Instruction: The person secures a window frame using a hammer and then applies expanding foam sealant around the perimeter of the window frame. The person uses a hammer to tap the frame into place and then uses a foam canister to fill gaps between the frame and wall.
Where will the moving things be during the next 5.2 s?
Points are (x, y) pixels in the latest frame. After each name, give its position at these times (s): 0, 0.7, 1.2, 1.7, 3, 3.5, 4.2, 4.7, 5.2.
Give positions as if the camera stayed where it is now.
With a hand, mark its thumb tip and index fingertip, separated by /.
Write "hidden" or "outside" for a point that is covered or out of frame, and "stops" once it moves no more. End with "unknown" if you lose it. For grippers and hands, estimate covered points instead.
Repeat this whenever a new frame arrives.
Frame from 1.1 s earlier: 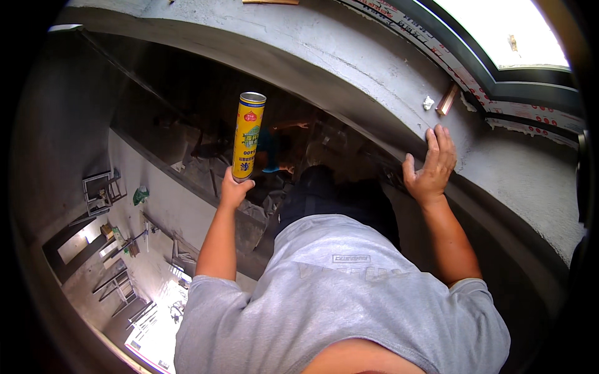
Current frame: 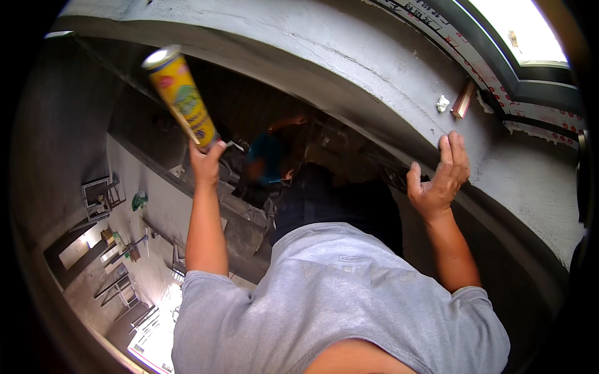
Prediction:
yellow expanding foam canister: (183, 98) (176, 103) (262, 131) (276, 156) hidden hidden hidden hidden hidden
left hand: (221, 143)/(206, 130) (224, 120)/(213, 115) (264, 162)/(255, 159) (276, 173)/(268, 164) (279, 150)/(280, 148) (285, 182)/(286, 179) (285, 177)/(285, 177) (280, 189)/(277, 188) (238, 232)/(233, 236)
right hand: (421, 164)/(444, 136) (427, 148)/(448, 131) (432, 142)/(448, 129) (436, 136)/(457, 130) (426, 139)/(445, 133) (426, 139)/(447, 134) (428, 142)/(450, 132) (417, 158)/(433, 137) (392, 175)/(388, 165)

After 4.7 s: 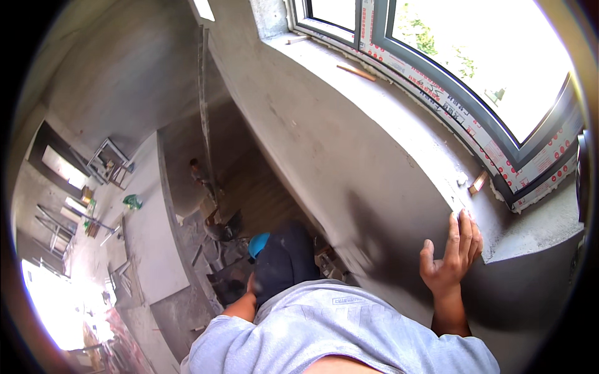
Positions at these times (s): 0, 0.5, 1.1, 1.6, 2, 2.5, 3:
left hand: (264, 277)/(261, 276) (197, 284)/(190, 284) (271, 284)/(257, 272) (272, 293)/(262, 277) (275, 289)/(262, 274) (281, 279)/(272, 273) (288, 280)/(287, 271)
right hand: (434, 243)/(453, 216) (406, 254)/(406, 241) (394, 237)/(394, 230) (403, 252)/(407, 236) (404, 204)/(413, 177) (421, 175)/(429, 162) (428, 174)/(439, 166)

